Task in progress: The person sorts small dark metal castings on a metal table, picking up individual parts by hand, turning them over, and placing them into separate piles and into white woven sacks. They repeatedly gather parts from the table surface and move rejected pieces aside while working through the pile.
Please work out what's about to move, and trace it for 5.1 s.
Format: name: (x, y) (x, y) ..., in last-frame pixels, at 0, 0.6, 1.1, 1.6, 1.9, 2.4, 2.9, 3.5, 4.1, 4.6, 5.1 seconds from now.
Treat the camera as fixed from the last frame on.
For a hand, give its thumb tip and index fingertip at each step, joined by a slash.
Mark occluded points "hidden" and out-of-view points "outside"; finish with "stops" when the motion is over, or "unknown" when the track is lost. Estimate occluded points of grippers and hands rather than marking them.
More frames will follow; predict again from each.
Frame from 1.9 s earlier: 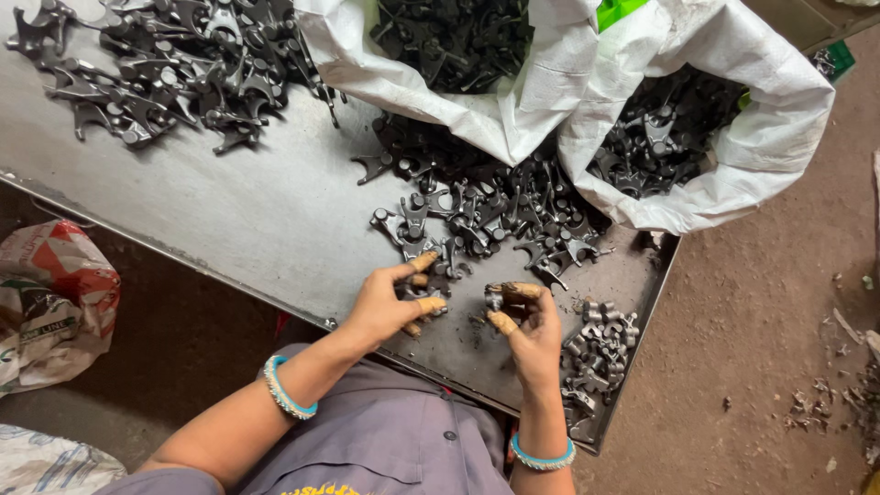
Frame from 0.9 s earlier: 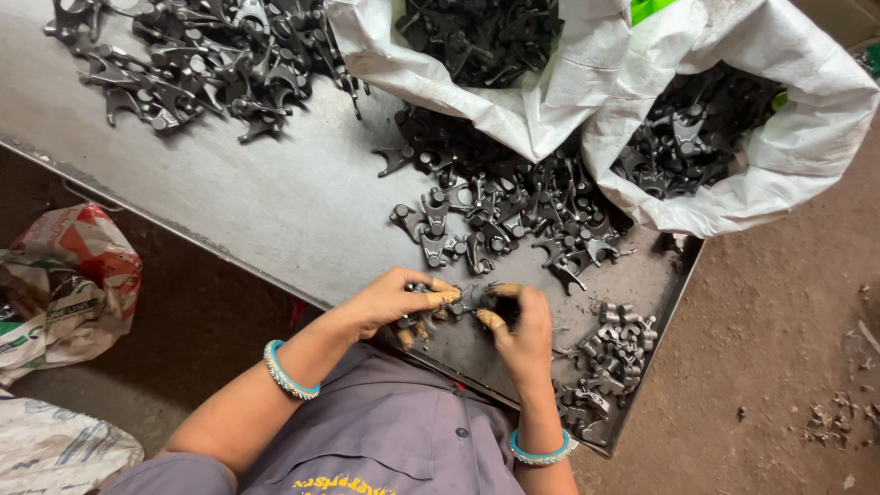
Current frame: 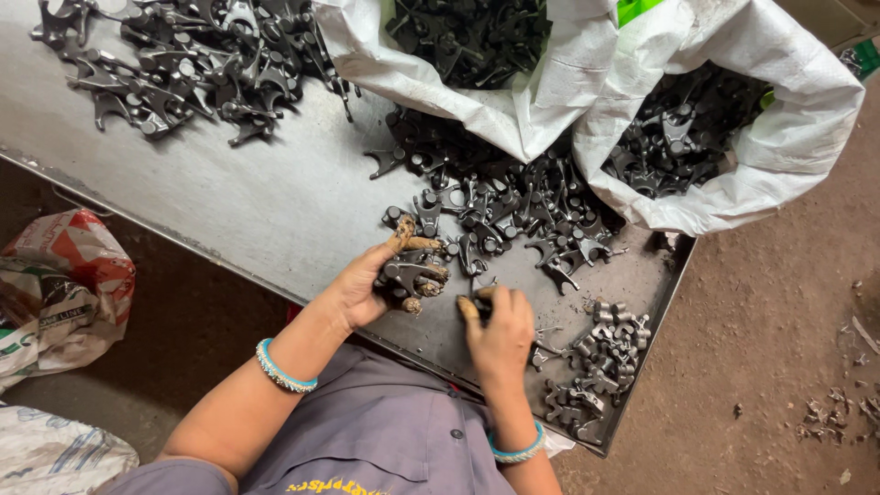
bunch of dark metal fork castings: (400, 279) (446, 313) (465, 114) hidden hidden hidden hidden hidden hidden hidden hidden
dark metal fork casting: hidden hidden hidden hidden hidden hidden (514, 304) (507, 303) (438, 294) (408, 284) (444, 293)
left hand: (401, 234)/(432, 246) (449, 277)/(468, 276) (423, 100)/(465, 90) (443, 239)/(429, 198) (423, 275)/(400, 195) (475, 290)/(462, 259) (430, 241)/(447, 256) (463, 275)/(475, 283) (433, 253)/(462, 275) (396, 230)/(426, 246) (475, 296)/(476, 278)
right hand: (464, 300)/(484, 295) (493, 298)/(488, 289) (451, 269)/(474, 232) (479, 300)/(504, 276) (484, 303)/(499, 276) (534, 305)/(545, 289) (499, 311)/(518, 300) (539, 306)/(527, 297) (477, 304)/(491, 288) (484, 293)/(496, 281) (547, 304)/(534, 291)

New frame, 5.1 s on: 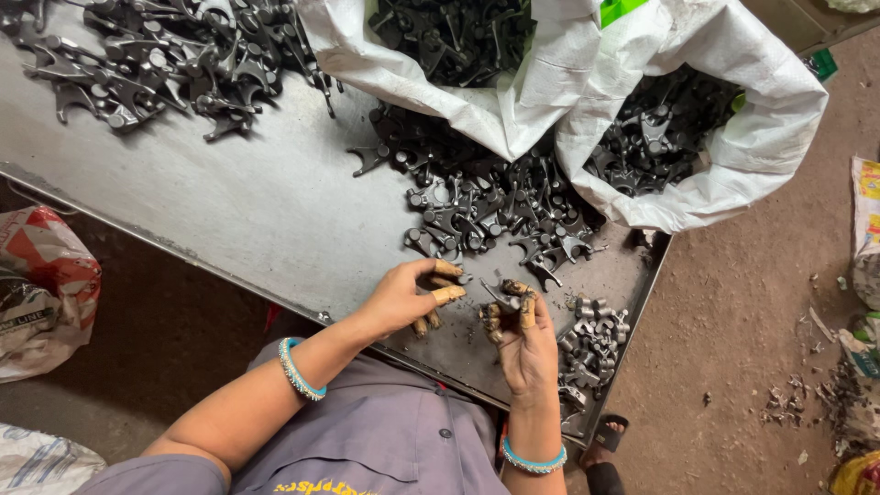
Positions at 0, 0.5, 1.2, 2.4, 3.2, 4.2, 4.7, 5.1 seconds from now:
dark metal fork casting: (428, 292) (420, 307) (400, 268) hidden hidden hidden hidden hidden
dark metal fork casting: hidden hidden hidden (441, 274) (488, 309) (448, 296) (476, 298) (461, 300)
dark metal fork casting: hidden hidden hidden hidden hidden (400, 237) (428, 261) (423, 285)
left hand: (459, 293)/(459, 276) (432, 260)/(455, 282) (431, 252)/(425, 242) (414, 188)/(398, 127) (427, 284)/(427, 208) (409, 266)/(396, 222) (425, 287)/(417, 257) (440, 266)/(440, 284)
right hand: (530, 301)/(517, 288) (469, 302)/(466, 288) (515, 277)/(507, 270) (428, 286)/(437, 271) (517, 303)/(506, 298) (456, 294)/(464, 284) (463, 308)/(479, 292) (476, 307)/(484, 290)

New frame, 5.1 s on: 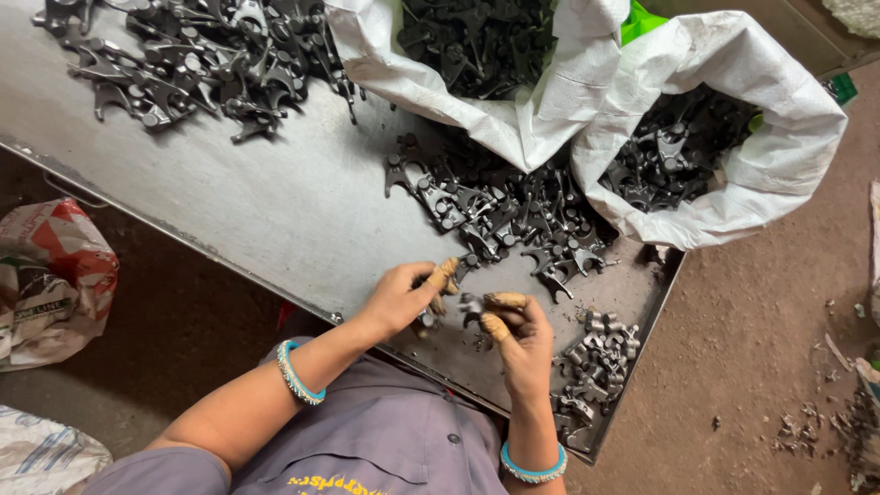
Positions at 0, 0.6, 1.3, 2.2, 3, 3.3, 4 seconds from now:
dark metal fork casting: (470, 308) (406, 307) (417, 311) (430, 314) hidden hidden hidden
dark metal fork casting: (433, 292) (406, 302) (417, 308) (430, 311) hidden hidden hidden
dark metal fork casting: hidden hidden hidden hidden (450, 258) (466, 306) (482, 309)
left hand: (451, 273)/(450, 291) (434, 293)/(432, 294) (437, 259)/(459, 291) (444, 273)/(467, 282) (477, 189)/(470, 164) (401, 214)/(393, 133) (440, 275)/(428, 211)
right hand: (485, 316)/(494, 299) (489, 312)/(506, 296) (476, 308)/(470, 274) (483, 285)/(492, 279) (444, 274)/(443, 267) (457, 324)/(465, 295) (494, 319)/(507, 302)

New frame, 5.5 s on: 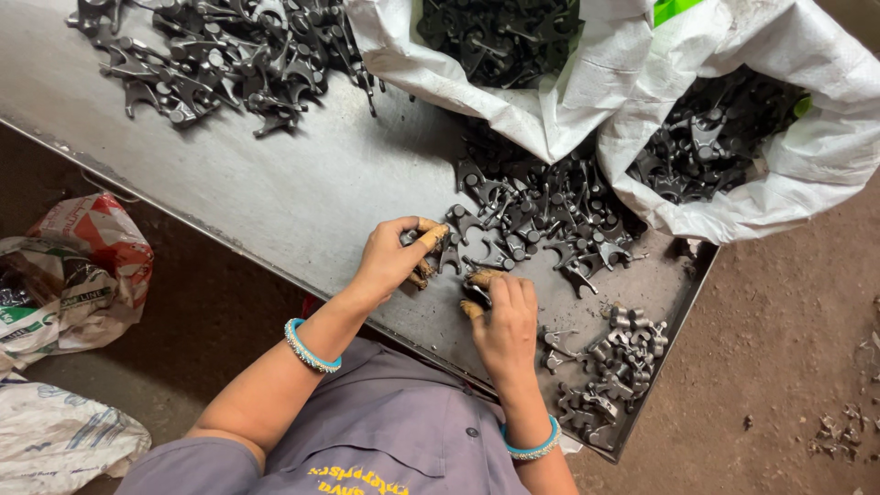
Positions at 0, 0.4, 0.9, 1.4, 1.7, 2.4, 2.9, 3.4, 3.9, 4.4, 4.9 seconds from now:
bunch of dark metal fork castings: (424, 247) (424, 247) (423, 253) (454, 294) (451, 293) (455, 311) (517, 51) hidden hidden hidden hidden
bunch of dark metal fork castings: hidden hidden hidden hidden hidden hidden hidden hidden hidden (475, 276) (440, 222)
left hand: (440, 233)/(443, 231) (440, 234)/(446, 230) (437, 237)/(446, 235) (476, 283)/(468, 279) (457, 250)/(481, 270) (472, 277)/(480, 274) (481, 49)/(488, 36) (463, 264)/(465, 189) (506, 262)/(511, 221) (473, 223)/(496, 255) (474, 212)/(472, 185)
right hand: (471, 308)/(482, 282) (490, 336)/(497, 317) (478, 294)/(488, 280) (522, 295)/(517, 287) (490, 309)/(491, 294) (488, 320)/(498, 299) (493, 285)/(508, 260) (507, 287)/(522, 266) (496, 215)/(498, 197) (491, 300)/(505, 269) (479, 309)/(494, 282)

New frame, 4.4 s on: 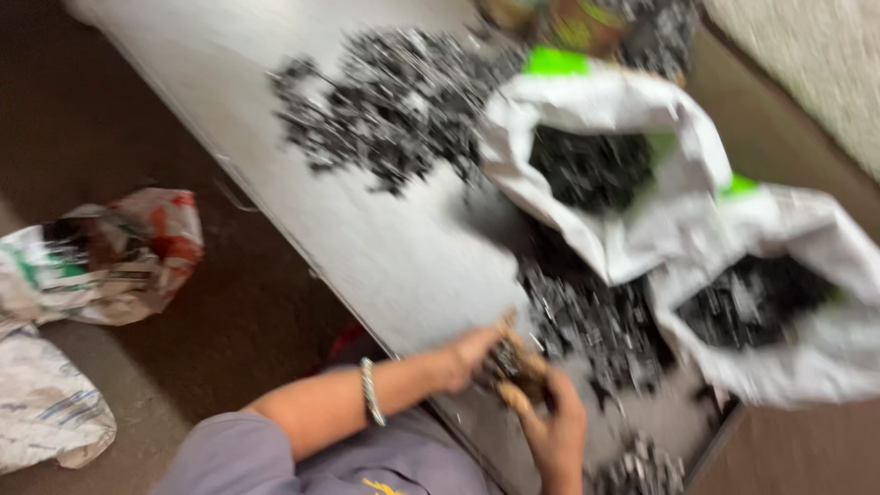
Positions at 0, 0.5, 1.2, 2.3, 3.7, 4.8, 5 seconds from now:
bunch of dark metal fork castings: (500, 363) (485, 303) (515, 283) (469, 322) (463, 351) (440, 331) (452, 357)
left hand: (511, 313)/(525, 349) (520, 303)/(521, 279) (514, 296)/(525, 260) (489, 306)/(495, 308) (482, 318)/(491, 336) (464, 290)/(488, 308) (487, 321)/(497, 346)
right hand: (510, 391)/(530, 364) (498, 396)/(519, 374) (485, 397)/(516, 384) (512, 370)/(512, 346) (540, 413)/(553, 394) (507, 381)/(523, 363) (530, 393)/(532, 379)

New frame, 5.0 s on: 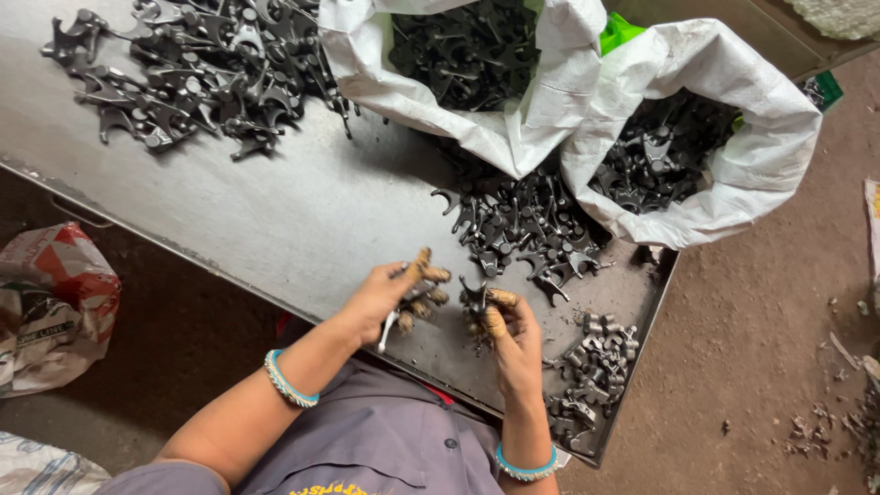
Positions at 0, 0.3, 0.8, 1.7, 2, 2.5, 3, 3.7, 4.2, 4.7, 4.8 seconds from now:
bunch of dark metal fork castings: (403, 302) (427, 336) hidden hidden hidden hidden hidden hidden hidden hidden hidden
dark metal fork casting: hidden hidden (486, 266) (497, 316) (486, 313) (418, 277) (424, 287) (423, 289) (413, 288) (424, 307) (420, 297)
dark metal fork casting: hidden hidden hidden hidden hidden hidden (474, 304) (480, 305) (497, 307) (431, 306) (428, 294)
left hand: (425, 257)/(445, 277) (455, 283)/(468, 305) (492, 57)/(428, 17) (455, 296)/(473, 228) (453, 280)/(450, 262) (448, 283)/(443, 283) (431, 297)/(429, 277) (437, 299)/(429, 276) (438, 294)/(434, 292) (432, 267)/(458, 282) (431, 272)/(444, 269)
right hand: (488, 310)/(487, 297) (470, 316)/(481, 305) (465, 286)/(486, 262) (519, 318)/(508, 317) (509, 316)/(503, 312) (491, 279)/(489, 245) (480, 330)/(494, 310) (501, 333)/(479, 298) (506, 323)/(525, 300) (469, 328)/(490, 314) (450, 333)/(485, 316)

